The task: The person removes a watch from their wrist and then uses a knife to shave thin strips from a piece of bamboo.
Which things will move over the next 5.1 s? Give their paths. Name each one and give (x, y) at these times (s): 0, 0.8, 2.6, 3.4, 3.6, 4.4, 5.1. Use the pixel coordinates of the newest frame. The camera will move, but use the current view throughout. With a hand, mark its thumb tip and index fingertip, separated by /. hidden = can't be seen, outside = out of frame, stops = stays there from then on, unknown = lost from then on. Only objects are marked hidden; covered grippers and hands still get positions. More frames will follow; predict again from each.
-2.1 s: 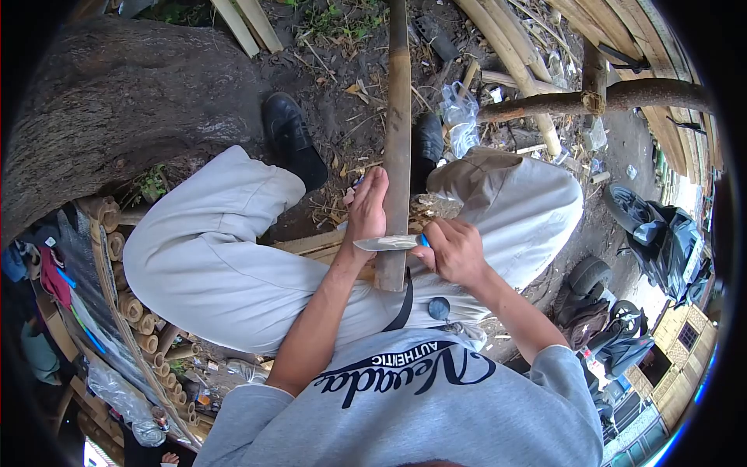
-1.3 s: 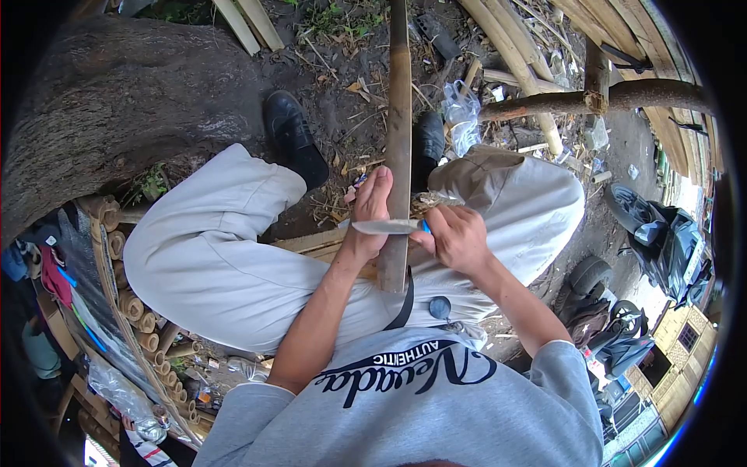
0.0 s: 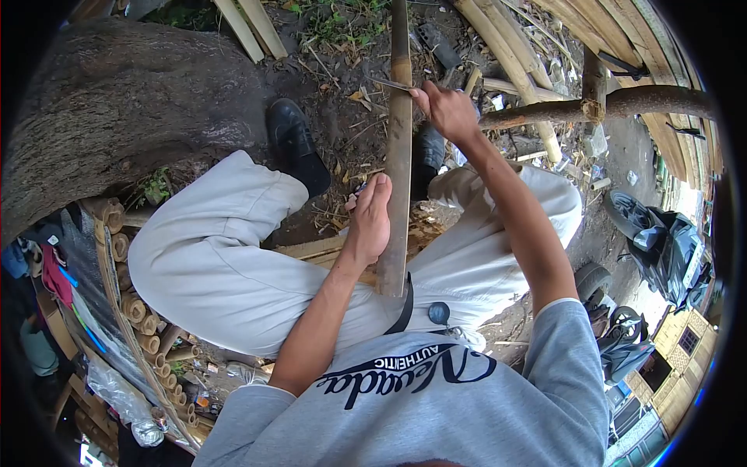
knife with blue handle: (404, 88) (416, 196) (422, 258) (404, 180) (399, 224) (435, 226) (430, 256)
long flat bamboo strip: (399, 144) (395, 145) (399, 142) (395, 111) (395, 110) (428, 97) (417, 97)
left hand: (377, 176)/(389, 195) (376, 182)/(382, 177) (383, 185)/(382, 177) (372, 171)/(384, 195) (372, 171)/(388, 193) (398, 154)/(413, 182) (393, 156)/(409, 162)
right hand: (411, 93)/(430, 97) (428, 198)/(447, 201) (430, 255)/(454, 254) (422, 185)/(440, 190) (414, 225)/(432, 228) (467, 236)/(480, 245) (454, 266)/(467, 264)

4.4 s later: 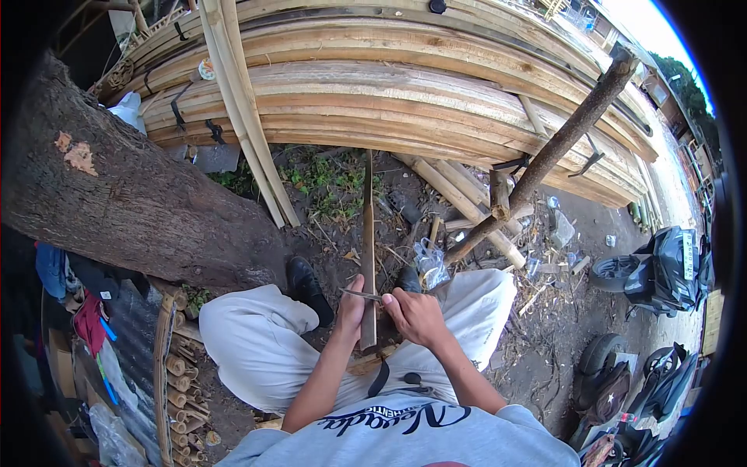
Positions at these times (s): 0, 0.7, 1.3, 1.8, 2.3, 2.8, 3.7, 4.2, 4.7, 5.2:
knife with blue handle: (372, 297) (377, 317) (378, 278) (394, 248) (371, 307) (376, 251) (385, 298) (381, 250) (391, 248) (375, 345)
long flat bamboo strip: (369, 243) (370, 246) (370, 246) (367, 245) (368, 244) (371, 249) (368, 248) (357, 255) (353, 258) (366, 262)
left hand: (358, 273)/(368, 287) (360, 279)/(372, 283) (357, 285)/(368, 290) (355, 281)/(361, 294) (356, 282)/(366, 294) (360, 287)/(370, 293) (358, 285)/(369, 295) (348, 284)/(356, 296) (346, 284)/(356, 293) (357, 285)/(367, 289)
right hand: (387, 297)/(401, 306) (389, 318)/(403, 323) (387, 279)/(397, 287) (398, 233)/(405, 247) (385, 303)/(396, 309) (385, 253)/(394, 261) (395, 299)/(404, 306) (384, 253)/(396, 258) (394, 251)/(401, 263) (377, 346)/(394, 346)

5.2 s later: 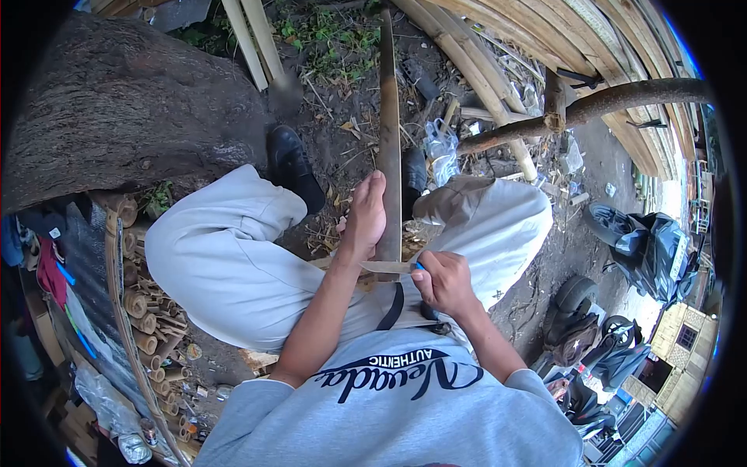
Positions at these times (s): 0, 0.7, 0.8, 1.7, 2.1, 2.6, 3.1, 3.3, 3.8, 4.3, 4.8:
knife with blue handle: (402, 267) (414, 237) (404, 271) (397, 280) (399, 280) (408, 268) (413, 217) (399, 269) (408, 194) (395, 270) (407, 229)
long flat bamboo strip: (390, 140) (392, 143) (392, 145) (388, 153) (388, 153) (394, 153) (395, 154) (391, 153) (391, 152) (386, 141) (389, 147)
left hand: (376, 172)/(384, 177) (380, 169)/(396, 176) (379, 169)/(397, 176) (374, 172)/(384, 182) (373, 174)/(384, 181) (382, 172)/(393, 185) (380, 172)/(387, 175) (380, 172)/(388, 175) (377, 173)/(383, 174) (374, 170)/(382, 189) (376, 174)/(385, 192)
right hand: (406, 272)/(426, 271) (420, 237)/(434, 238) (414, 268)/(432, 264) (398, 288)/(425, 274) (399, 288)/(423, 276) (407, 271)/(430, 265) (410, 240)/(431, 241) (401, 263)/(424, 257) (410, 216)/(425, 221) (400, 263)/(420, 258) (405, 239)/(427, 239)

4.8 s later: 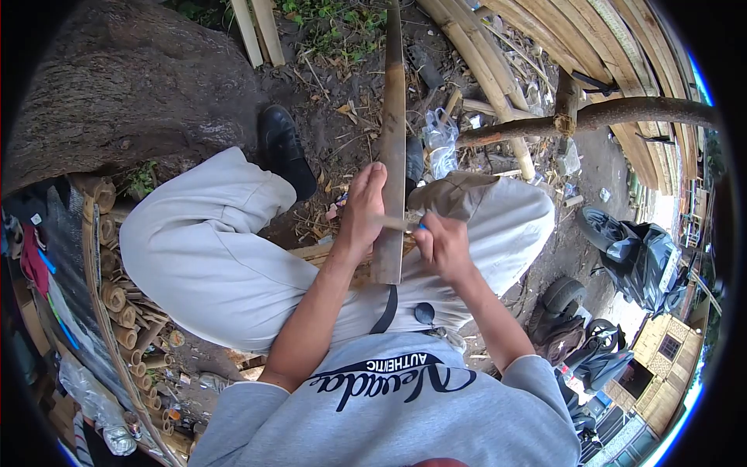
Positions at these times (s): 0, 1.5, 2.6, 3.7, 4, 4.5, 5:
knife with blue handle: (407, 225) (401, 65) (400, 135) (411, 227) (401, 253) (409, 207) (400, 237)
long flat bamboo strip: (393, 134) (386, 125) (382, 124) (391, 131) stops
right hand: (405, 237)/(428, 238) (411, 73)/(419, 85) (407, 134)/(421, 137) (416, 230)/(433, 232) (406, 248)/(421, 245) (410, 224)/(427, 226) (404, 232)/(423, 232)

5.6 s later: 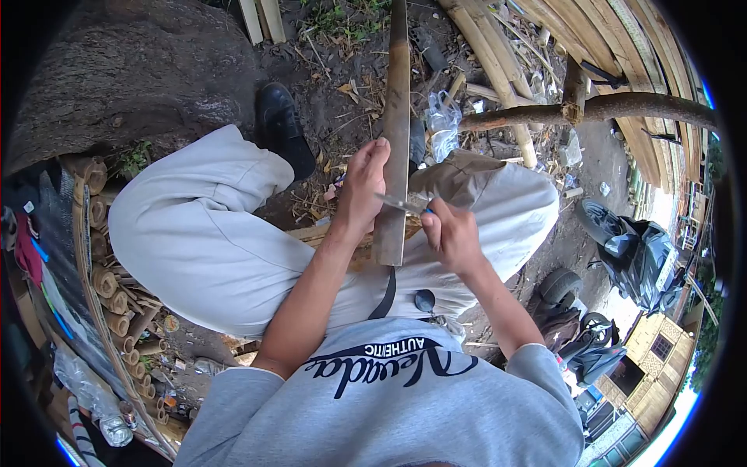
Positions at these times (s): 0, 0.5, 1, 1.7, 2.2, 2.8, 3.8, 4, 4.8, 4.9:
knife with blue handle: (412, 208) (427, 149) (413, 176) (406, 208) (415, 223) (411, 209) (400, 94) (407, 43) (413, 57) (430, 71)
left hand: (384, 138)/(392, 161) (385, 137)/(401, 146) (384, 138)/(399, 147) (378, 139)/(395, 150) (385, 139)/(399, 154) (384, 139)/(397, 151) (378, 143)/(392, 153) (380, 141)/(394, 154) (385, 145)/(399, 146) (400, 145)/(401, 141)
right hand: (408, 231)/(431, 230) (448, 149)/(439, 174) (428, 189)/(431, 197) (424, 199)/(428, 208) (429, 221)/(437, 227) (427, 210)/(426, 209) (414, 103)/(426, 105) (415, 52)/(424, 62) (428, 65)/(442, 70) (442, 82)/(457, 89)

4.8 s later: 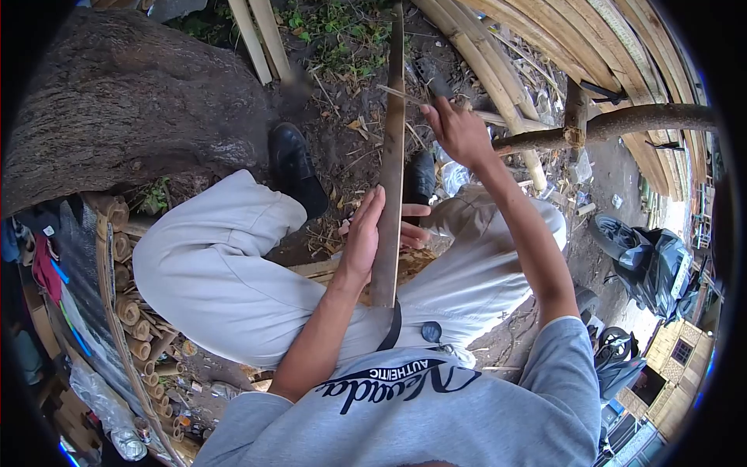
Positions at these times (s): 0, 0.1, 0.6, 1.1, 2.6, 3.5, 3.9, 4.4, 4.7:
knife with blue handle: (413, 99) (429, 114) (413, 203) (400, 208) (395, 121) (390, 174) (393, 203) (423, 91) (394, 212)
left hand: (387, 194)/(401, 193) (400, 195)/(403, 188) (410, 234)/(413, 225) (412, 233)/(414, 240) (406, 226)/(412, 230) (409, 225)/(415, 234) (411, 232)/(411, 233) (410, 224)/(413, 230) (416, 231)/(417, 234)
right hand: (427, 108)/(442, 110) (441, 126)/(456, 129) (430, 213)/(441, 218) (411, 213)/(430, 207) (401, 129)/(416, 125) (401, 175)/(419, 171) (403, 205)/(422, 201) (424, 107)/(437, 107) (407, 210)/(425, 205)

